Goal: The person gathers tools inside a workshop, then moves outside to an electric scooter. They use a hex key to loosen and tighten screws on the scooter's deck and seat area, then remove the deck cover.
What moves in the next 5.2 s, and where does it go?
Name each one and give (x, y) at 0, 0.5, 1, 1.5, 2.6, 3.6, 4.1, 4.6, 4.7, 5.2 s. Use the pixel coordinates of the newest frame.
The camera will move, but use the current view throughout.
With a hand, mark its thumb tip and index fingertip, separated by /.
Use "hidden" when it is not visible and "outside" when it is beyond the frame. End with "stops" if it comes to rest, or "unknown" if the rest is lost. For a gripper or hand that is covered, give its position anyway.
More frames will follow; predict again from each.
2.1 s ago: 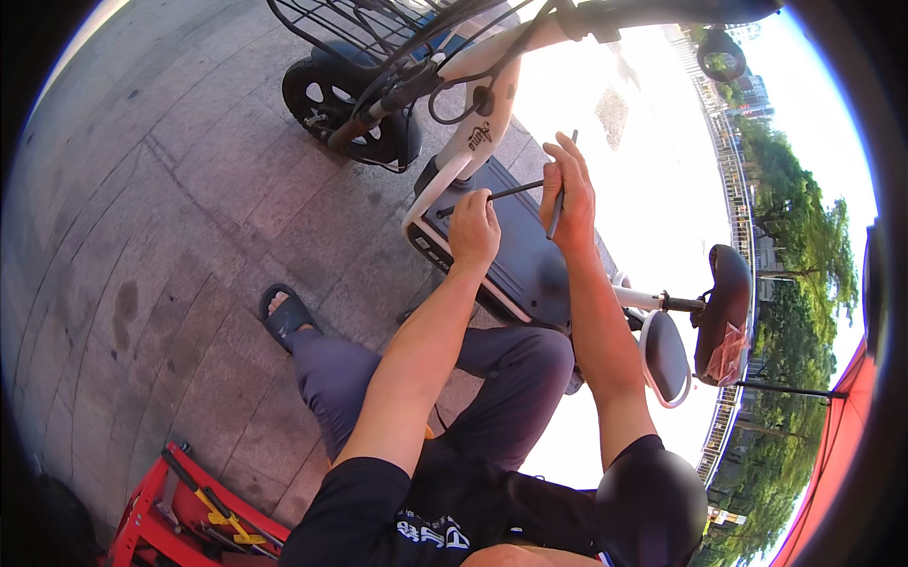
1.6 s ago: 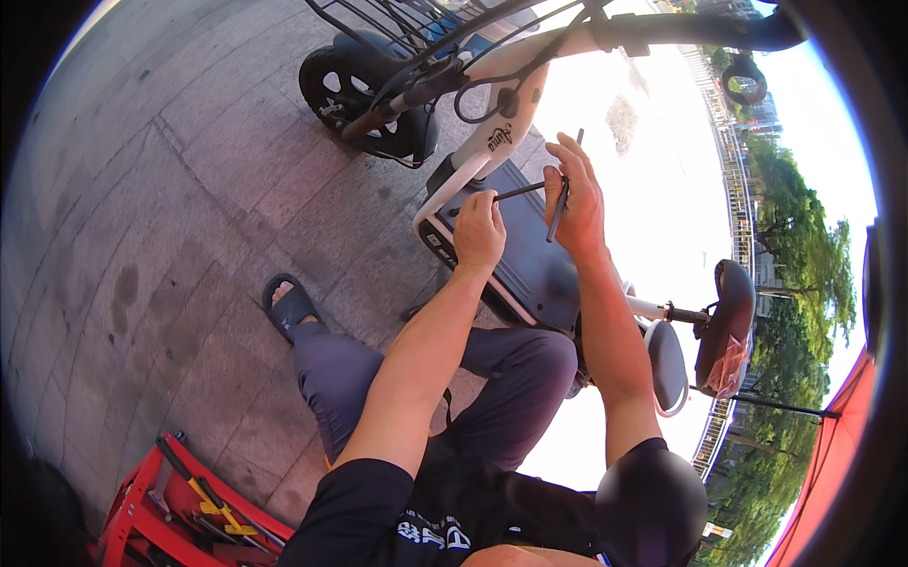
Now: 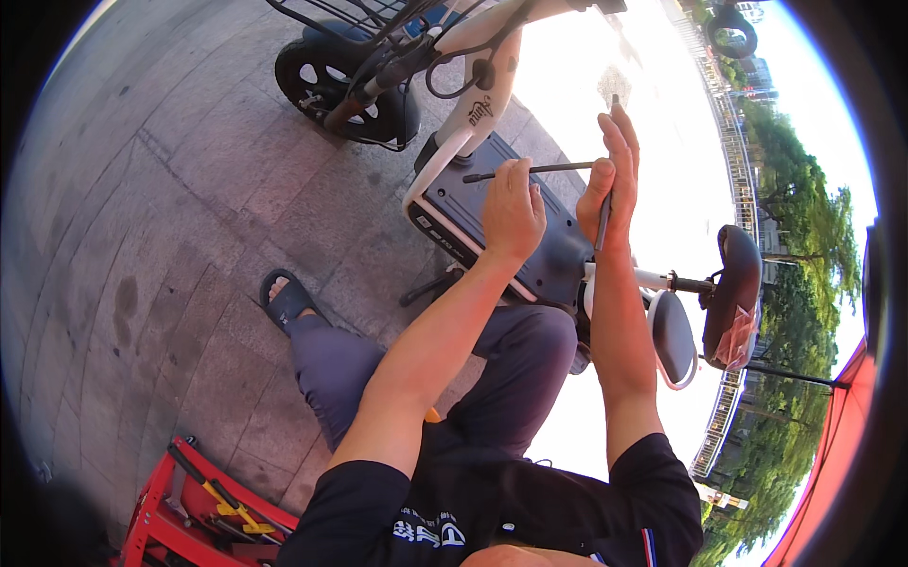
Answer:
dark metal T-handle wrench: (552, 167) (330, 427) hidden hidden hidden hidden hidden hidden hidden hidden
dark metal T-handle wrench: hidden hidden hidden hidden hidden hidden (446, 432) (545, 183) (527, 178) (524, 164)
left hand: (535, 189)/(529, 166) (346, 436)/(340, 437) unknown
right hand: (602, 154)/(600, 121) (516, 272)/(500, 202) (326, 437)/(292, 416) unknown

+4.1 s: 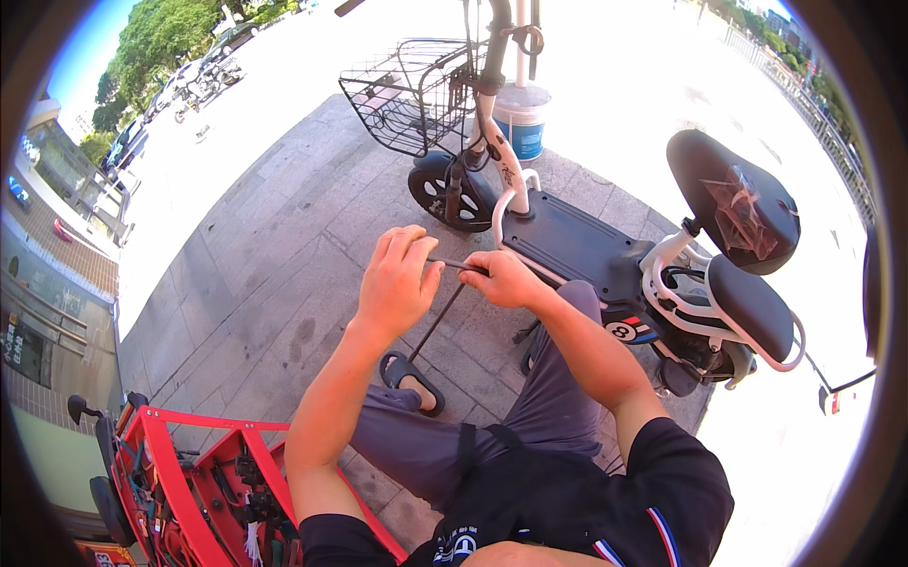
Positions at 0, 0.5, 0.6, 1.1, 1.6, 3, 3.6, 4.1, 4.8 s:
dark metal T-handle wrench: (450, 302) (532, 194) (530, 198) (530, 194) (521, 196) hidden hidden hidden (525, 191)
left hand: (433, 266)/(434, 244) (528, 309)/(527, 299) (527, 304)/(524, 298) (527, 295)/(525, 290) (514, 276)/(513, 267) (537, 179)/(525, 107) (540, 189)/(528, 149) (536, 187)/(523, 149) (472, 161)/(420, 87)
right hand: (464, 278)/(467, 273) (541, 177)/(549, 180) (537, 180)/(545, 183) (539, 177)/(545, 181) (522, 177)/(527, 179) (534, 190)/(540, 193) (532, 203)/(535, 201) (532, 201)/(538, 201) (525, 186)/(533, 182)

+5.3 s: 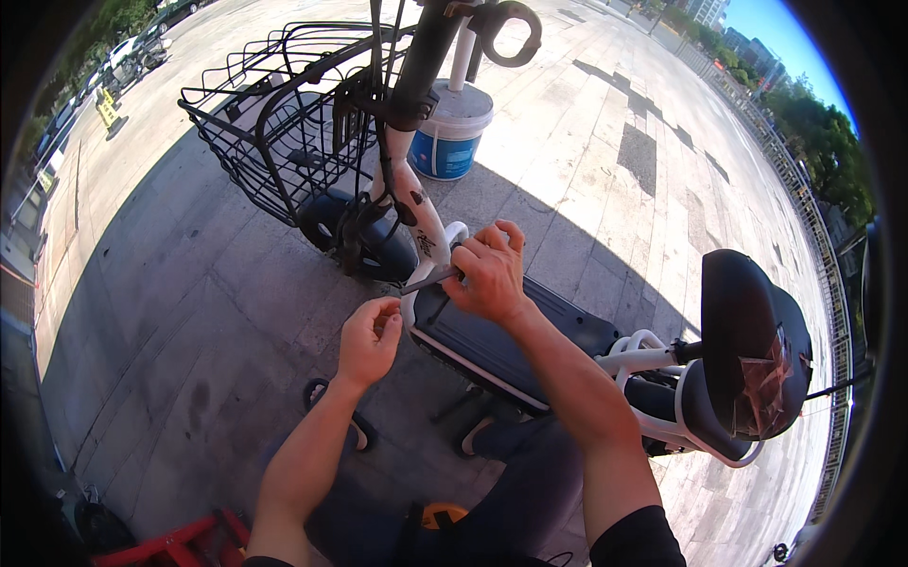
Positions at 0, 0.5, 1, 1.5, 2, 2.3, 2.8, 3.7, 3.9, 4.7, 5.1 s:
dark metal T-handle wrench: (433, 283) (416, 280) (421, 280) (435, 284) (427, 278) (431, 263) (421, 286) (419, 285) (419, 286) (419, 288) (417, 300)
left hand: (394, 318)/(393, 302) (429, 320)/(426, 297) (441, 297)/(436, 274) (442, 297)/(435, 285) (433, 308)/(433, 300) (430, 306)/(430, 294) (427, 307)/(429, 297) (445, 302)/(438, 271) (440, 299)/(433, 270) (441, 309)/(434, 296) (443, 304)/(437, 293)
right hand: (456, 270)/(462, 270) (413, 263)/(430, 267) (416, 246)/(454, 220) (423, 259)/(397, 232) (417, 244)/(385, 275) (411, 244)/(404, 255) (420, 293)/(422, 279) (404, 277)/(426, 269) (393, 291)/(416, 291) (417, 255)/(403, 301) (427, 291)/(430, 282)

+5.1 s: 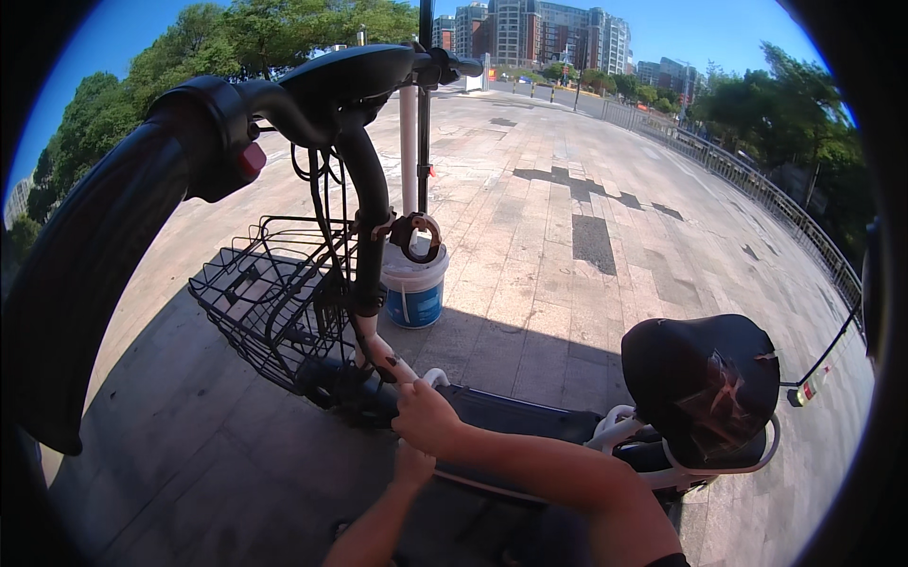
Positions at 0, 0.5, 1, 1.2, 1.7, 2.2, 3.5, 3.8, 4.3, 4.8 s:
dark metal T-handle wrench: (411, 440) (413, 453) (425, 429) (422, 424) (415, 410) (410, 428) (446, 407) (457, 392) (481, 373) (472, 369)
left hand: (435, 439)/(429, 431) (424, 437)/(419, 421) (434, 450)/(430, 443) (431, 447)/(426, 440) (422, 442)/(418, 436) (420, 434)/(416, 423) (426, 437)/(423, 429) (419, 435)/(417, 428) (398, 429)/(397, 423) (395, 429)/(394, 423)
right hand: (417, 431)/(417, 424) (408, 449)/(409, 436) (411, 407)/(401, 417) (406, 436)/(405, 430) (411, 408)/(396, 414) (412, 429)/(401, 426) (443, 382)/(451, 383) (469, 352)/(477, 357) (488, 324)/(497, 329) (473, 331)/(483, 335)

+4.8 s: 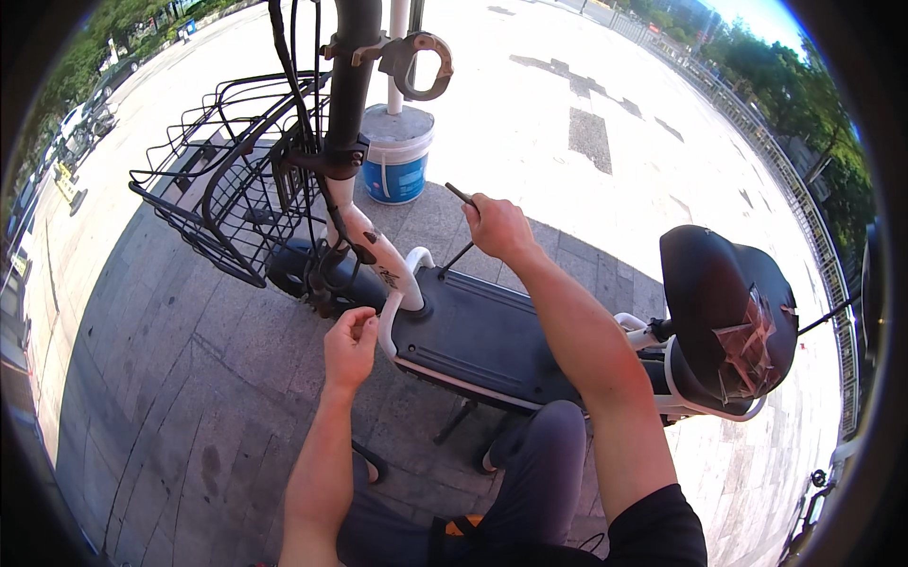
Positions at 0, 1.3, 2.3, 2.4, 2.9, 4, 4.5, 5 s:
dark metal T-handle wrench: (464, 251) (453, 234) (448, 239) (449, 239) (454, 236) (464, 246) (453, 238) (455, 242)
left hand: (373, 320)/(372, 312) (374, 330)/(373, 321) (380, 338)/(376, 329) (379, 338)/(376, 329) (371, 338)/(368, 329) (364, 335)/(363, 327) stops
right hand: (468, 206)/(478, 212) (454, 198)/(453, 184) (447, 206)/(439, 227) (448, 203)/(441, 228) (456, 208)/(459, 202) (473, 219)/(472, 217) (454, 213)/(447, 198) (442, 235)/(438, 244)

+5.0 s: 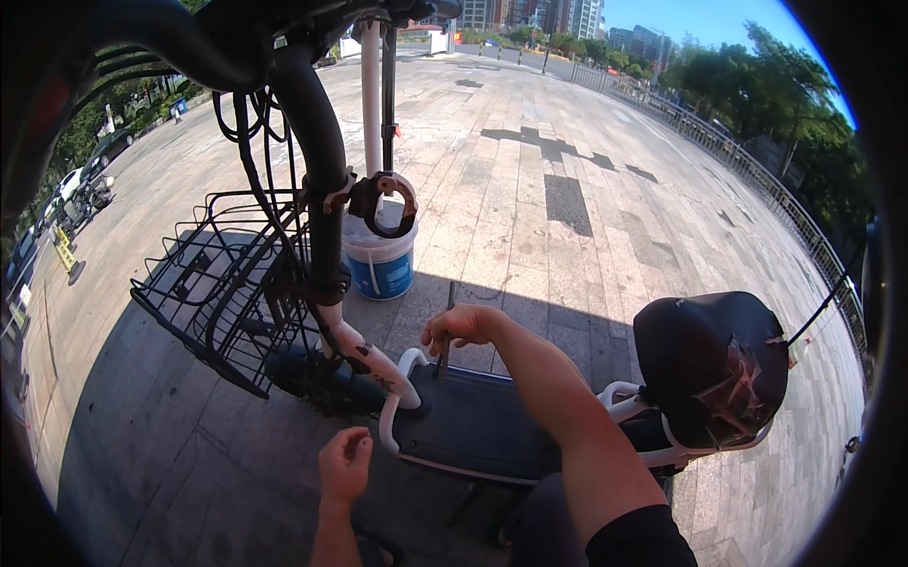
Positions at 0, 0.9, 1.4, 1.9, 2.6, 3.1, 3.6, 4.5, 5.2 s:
dark metal T-handle wrench: (444, 340) (437, 344) (459, 342) (435, 331) (452, 334) (427, 348) (459, 341) (441, 345) (430, 339)
right hand: (431, 336)/(428, 343) (426, 316)/(413, 330) (463, 327)/(466, 316) (436, 309)/(426, 301) (455, 309)/(454, 304) (419, 325)/(406, 333) (459, 325)/(469, 320) (416, 344)/(413, 354) (414, 309)/(403, 301)

